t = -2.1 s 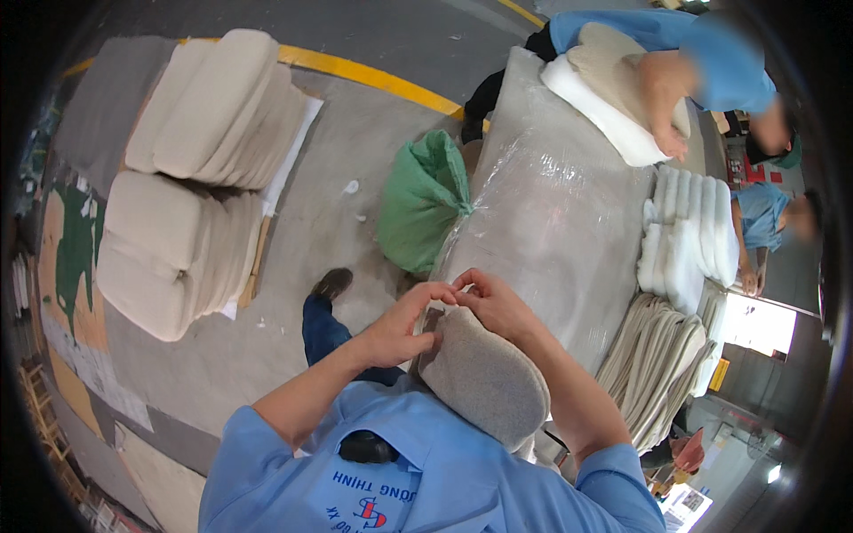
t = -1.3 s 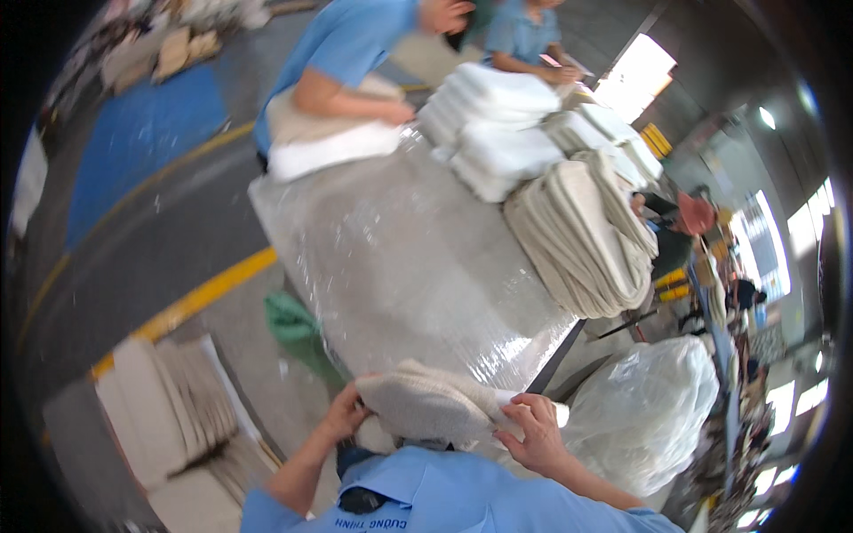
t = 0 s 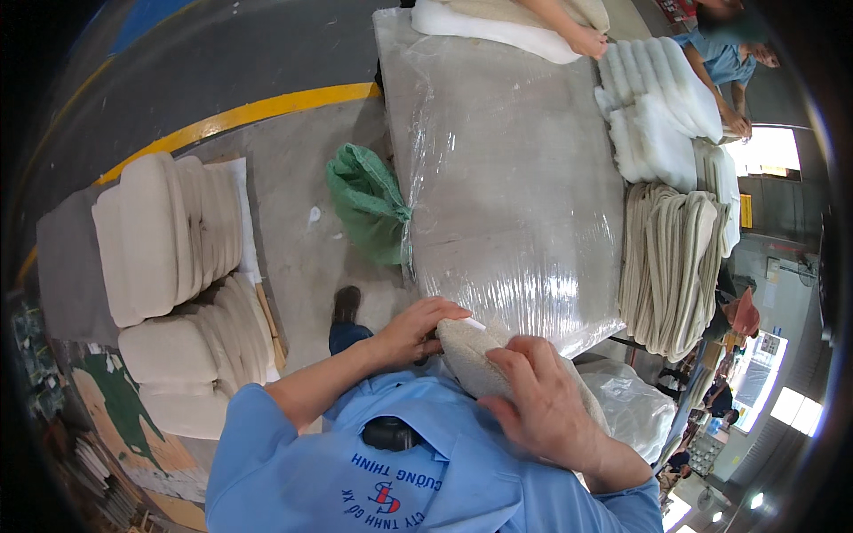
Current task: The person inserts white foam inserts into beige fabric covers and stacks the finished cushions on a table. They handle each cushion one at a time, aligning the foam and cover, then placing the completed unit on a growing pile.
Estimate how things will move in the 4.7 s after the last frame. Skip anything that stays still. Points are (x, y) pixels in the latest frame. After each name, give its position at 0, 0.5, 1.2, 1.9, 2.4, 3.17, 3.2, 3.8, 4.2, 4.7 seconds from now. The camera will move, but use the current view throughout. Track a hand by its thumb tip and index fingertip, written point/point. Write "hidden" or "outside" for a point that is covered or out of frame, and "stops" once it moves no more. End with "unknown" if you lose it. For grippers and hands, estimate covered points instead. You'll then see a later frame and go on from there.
beige fabric cushion cover: (486, 362) (495, 368) (500, 371) (516, 349) (507, 352) (484, 350) (483, 350) (494, 376) (535, 410) (537, 409)
white foam insert: (473, 324) (473, 319) (530, 366) (565, 395) (556, 395) (535, 393) (535, 390) (544, 396) (563, 426) (561, 426)
left hand: (443, 345)/(468, 313) (450, 342)/(479, 314) (434, 317)/(452, 302) (419, 302)/(437, 282) (417, 308)/(437, 285) (417, 292)/(436, 272) (417, 292)/(436, 271) (463, 242)/(483, 225) (588, 394)/(569, 389) (579, 415)/(564, 408)
right hand: (495, 388)/(496, 359) (524, 400)/(510, 391) (637, 440)/(638, 430) (550, 425)/(552, 412) (545, 434)/(549, 411) (523, 399)/(520, 371) (523, 398)/(520, 370) (484, 403)/(500, 375) (531, 428)/(559, 422) (512, 417)/(541, 426)

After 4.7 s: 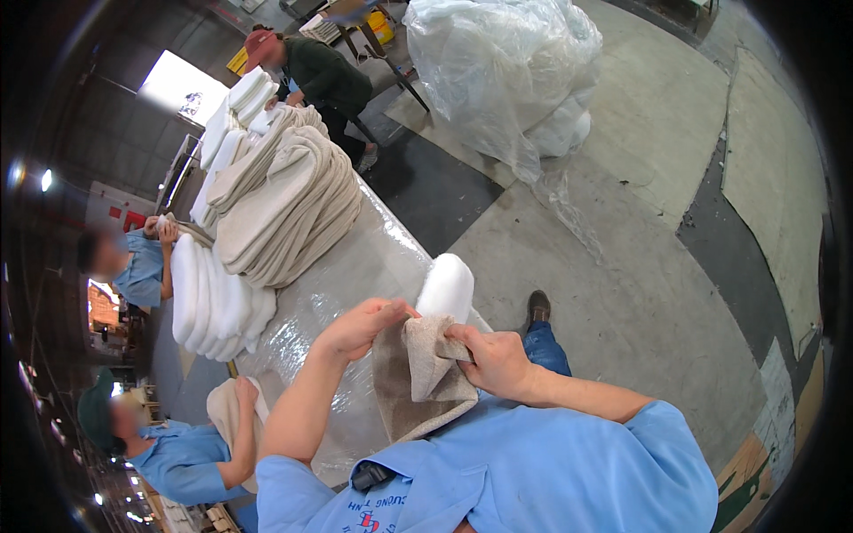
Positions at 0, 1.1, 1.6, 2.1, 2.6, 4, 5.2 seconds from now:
beige fabric cushion cover: (421, 376) (434, 392) (418, 382) (429, 376) (436, 367) (451, 373) (439, 369)
white foam insert: (445, 290) (434, 306) (436, 297) (441, 287) (445, 281) (449, 270) (452, 283)
left hand: (408, 311)/(421, 318) (420, 396)/(433, 358) (393, 343)/(412, 334) (402, 325)/(428, 313) (418, 298)/(430, 296) (477, 315)/(474, 309) (425, 334)/(444, 332)
right hand: (462, 360)/(450, 333) (462, 357)/(454, 349) (458, 337)/(461, 334) (461, 328)/(463, 318) (469, 324)/(474, 313) (475, 328)/(471, 306) (453, 324)/(463, 311)

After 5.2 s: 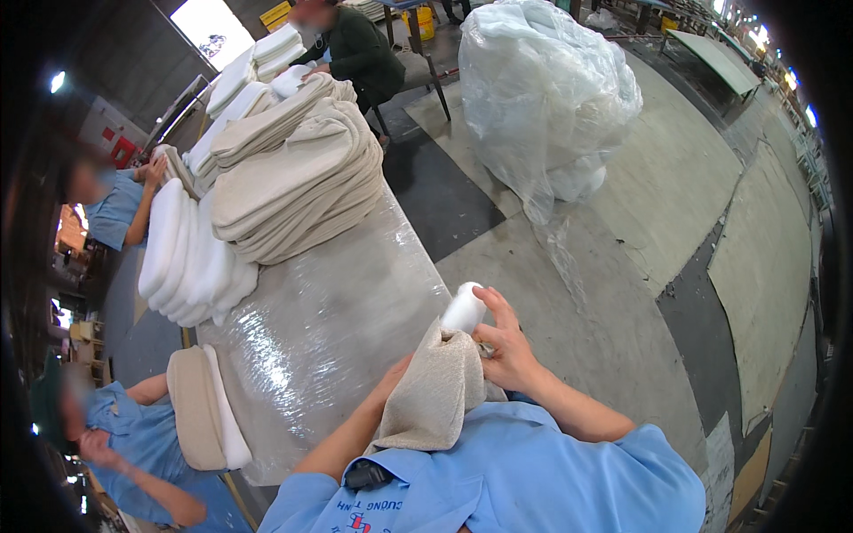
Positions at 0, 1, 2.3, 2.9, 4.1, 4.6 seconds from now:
beige fabric cushion cover: (433, 393) (453, 402) (447, 433) (449, 434) (448, 425) (440, 420)
white foam insert: (462, 310) (480, 336) (489, 344) (488, 348) (488, 341) (486, 341)
left hand: (420, 354)/(436, 355) (431, 376)/(440, 376) (485, 407)/(494, 380) (484, 399)/(482, 396) (480, 375)/(478, 371) (478, 364)/(472, 364)
right hand: (463, 355)/(476, 344) (478, 375)/(483, 362) (487, 402)/(494, 391) (493, 421)/(476, 412) (489, 397)/(479, 382) (493, 391)/(493, 389)

